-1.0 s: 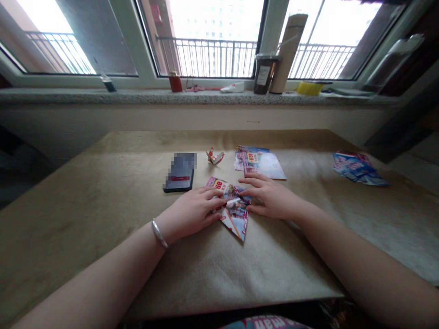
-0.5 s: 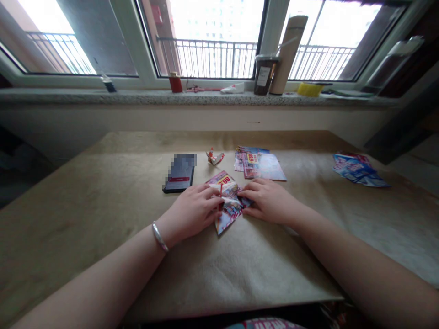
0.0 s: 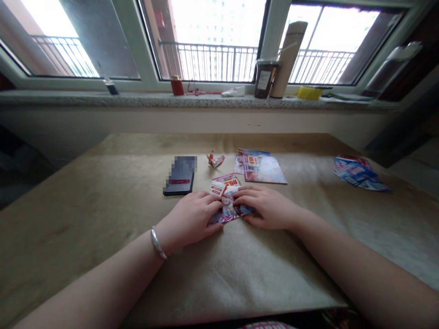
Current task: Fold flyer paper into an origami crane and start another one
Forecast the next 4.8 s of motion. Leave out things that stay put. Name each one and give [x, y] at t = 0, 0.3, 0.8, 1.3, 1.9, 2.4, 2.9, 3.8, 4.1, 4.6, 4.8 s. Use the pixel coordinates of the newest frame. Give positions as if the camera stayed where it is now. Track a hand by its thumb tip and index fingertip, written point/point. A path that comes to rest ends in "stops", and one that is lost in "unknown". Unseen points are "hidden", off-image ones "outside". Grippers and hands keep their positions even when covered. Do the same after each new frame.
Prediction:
creased square of colorful flyer paper: [228, 199] [230, 197] [239, 192] [244, 190] [246, 190] [248, 189] [246, 188] [249, 192] [247, 193] stops
left hand: [222, 227]/[225, 209] [220, 221]/[225, 207] [224, 217]/[231, 209] [228, 233]/[237, 200] [227, 231]/[236, 199] [226, 229]/[235, 200] [225, 229]/[235, 200] [227, 228]/[236, 201] [228, 229]/[237, 202] [231, 226]/[235, 206] [231, 226]/[235, 206]
right hand: [247, 218]/[235, 207] [248, 211]/[242, 212] [252, 203]/[251, 207] [250, 192]/[249, 197] [251, 192]/[251, 195] [254, 191]/[256, 194] [246, 193]/[248, 195] [250, 193]/[254, 196] [245, 195]/[251, 195] [240, 198]/[243, 199] [240, 198]/[244, 199]

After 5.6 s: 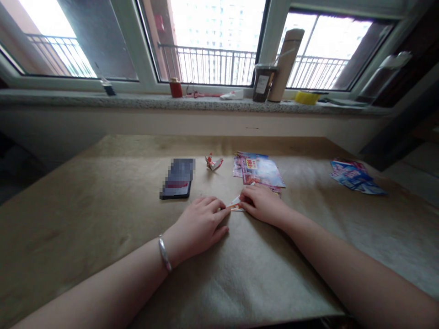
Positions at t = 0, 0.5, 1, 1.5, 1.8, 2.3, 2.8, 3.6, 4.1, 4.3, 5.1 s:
creased square of colorful flyer paper: [244, 200] [243, 201] [241, 201] [238, 200] [238, 198] stops
left hand: [228, 229]/[232, 215] [226, 225]/[230, 216] [223, 220]/[223, 219] [219, 220]/[220, 220] [219, 222]/[225, 219] [221, 221]/[224, 222] [226, 220]/[229, 222] [224, 219]/[228, 221] [223, 220]/[228, 216] [224, 219]/[227, 220] [223, 218]/[227, 224]
right hand: [240, 204]/[244, 204] [241, 204]/[244, 204] [236, 206]/[237, 206] [234, 216]/[231, 212] [234, 213]/[229, 212] [232, 217]/[225, 219] [238, 213]/[232, 216] [237, 217]/[230, 220] [233, 221]/[226, 222] [235, 220]/[228, 220] [243, 212]/[234, 217]

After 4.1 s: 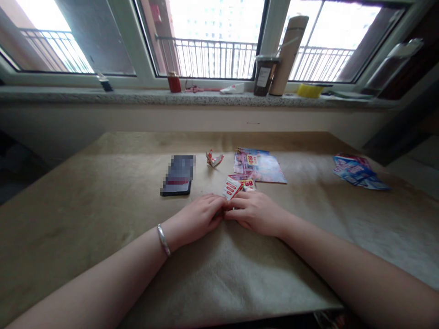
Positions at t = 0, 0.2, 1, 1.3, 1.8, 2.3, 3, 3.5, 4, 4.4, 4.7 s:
creased square of colorful flyer paper: [236, 192] [235, 191] [235, 192] [237, 193] [238, 193] [240, 194] [240, 194] [240, 195] [238, 194] [235, 198] [232, 202]
left hand: [222, 216]/[228, 213] [224, 216]/[227, 217] [223, 214]/[227, 220] [223, 214]/[229, 221] [222, 216]/[228, 222] [223, 216]/[228, 222] [223, 217]/[228, 222] [222, 217]/[228, 222] [225, 218]/[229, 222] [224, 221]/[233, 201] [225, 226]/[234, 208]
right hand: [233, 218]/[226, 219] [235, 217]/[228, 217] [243, 208]/[234, 214] [248, 206]/[237, 213] [252, 203]/[241, 211] [261, 198]/[250, 207] [268, 194]/[256, 204] [270, 194]/[261, 203] [256, 194]/[251, 192] [246, 201]/[241, 190] [247, 199]/[239, 190]

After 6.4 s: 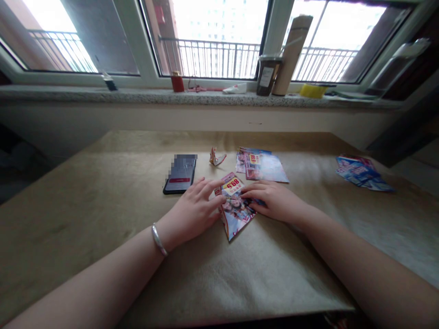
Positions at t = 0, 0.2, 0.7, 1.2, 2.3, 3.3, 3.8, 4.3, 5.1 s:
creased square of colorful flyer paper: [233, 204] [232, 203] [231, 201] [231, 198] [230, 187] stops
left hand: [221, 212]/[226, 202] [219, 210]/[220, 206] [217, 210]/[221, 201] [213, 205]/[218, 198] [216, 208]/[223, 182] [228, 227]/[234, 200] [223, 216]/[222, 201] [215, 207]/[203, 210] [214, 210]/[211, 200]
right hand: [251, 205]/[240, 201] [251, 205]/[240, 201] [252, 211]/[239, 205] [255, 209]/[241, 204] [252, 195]/[245, 185] [249, 204]/[237, 204] [254, 202]/[254, 204] [257, 199]/[253, 198] [252, 198]/[248, 188]

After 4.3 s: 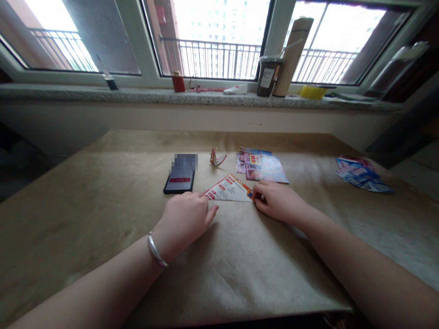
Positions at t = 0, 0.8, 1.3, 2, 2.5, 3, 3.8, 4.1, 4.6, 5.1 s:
left hand: [216, 207]/[204, 210] [214, 209]/[211, 200] [214, 207]/[211, 191] [217, 204]/[223, 202] [219, 216]/[227, 213] [221, 220]/[218, 215] [221, 204]/[217, 209] [219, 203]/[213, 207] [215, 201]/[211, 204] [212, 200]/[211, 204]
right hand: [257, 199]/[253, 198] [252, 198]/[249, 188] [253, 192]/[252, 192] [251, 203]/[250, 208] [249, 209]/[246, 212] [248, 207]/[245, 209] [246, 209]/[238, 208] [245, 207]/[234, 205] stops

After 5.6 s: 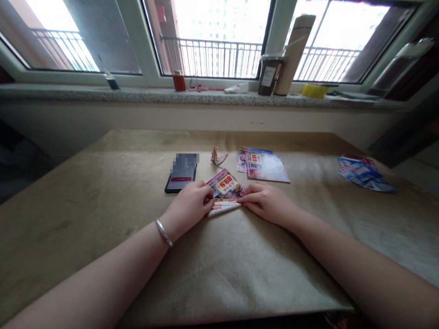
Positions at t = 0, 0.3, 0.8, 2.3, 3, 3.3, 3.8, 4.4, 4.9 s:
left hand: [214, 199]/[212, 203] [213, 199]/[213, 201] [221, 206]/[216, 209] [232, 230]/[231, 207] [238, 238]/[235, 205] [234, 234]/[236, 211] [233, 229]/[236, 209] stops
right hand: [244, 204]/[237, 203] [244, 204]/[236, 203] [244, 204]/[238, 204] [245, 204]/[239, 205] [246, 207]/[242, 209] [246, 207]/[244, 211] [244, 209]/[241, 210] [253, 205]/[250, 209] [264, 201]/[261, 206]

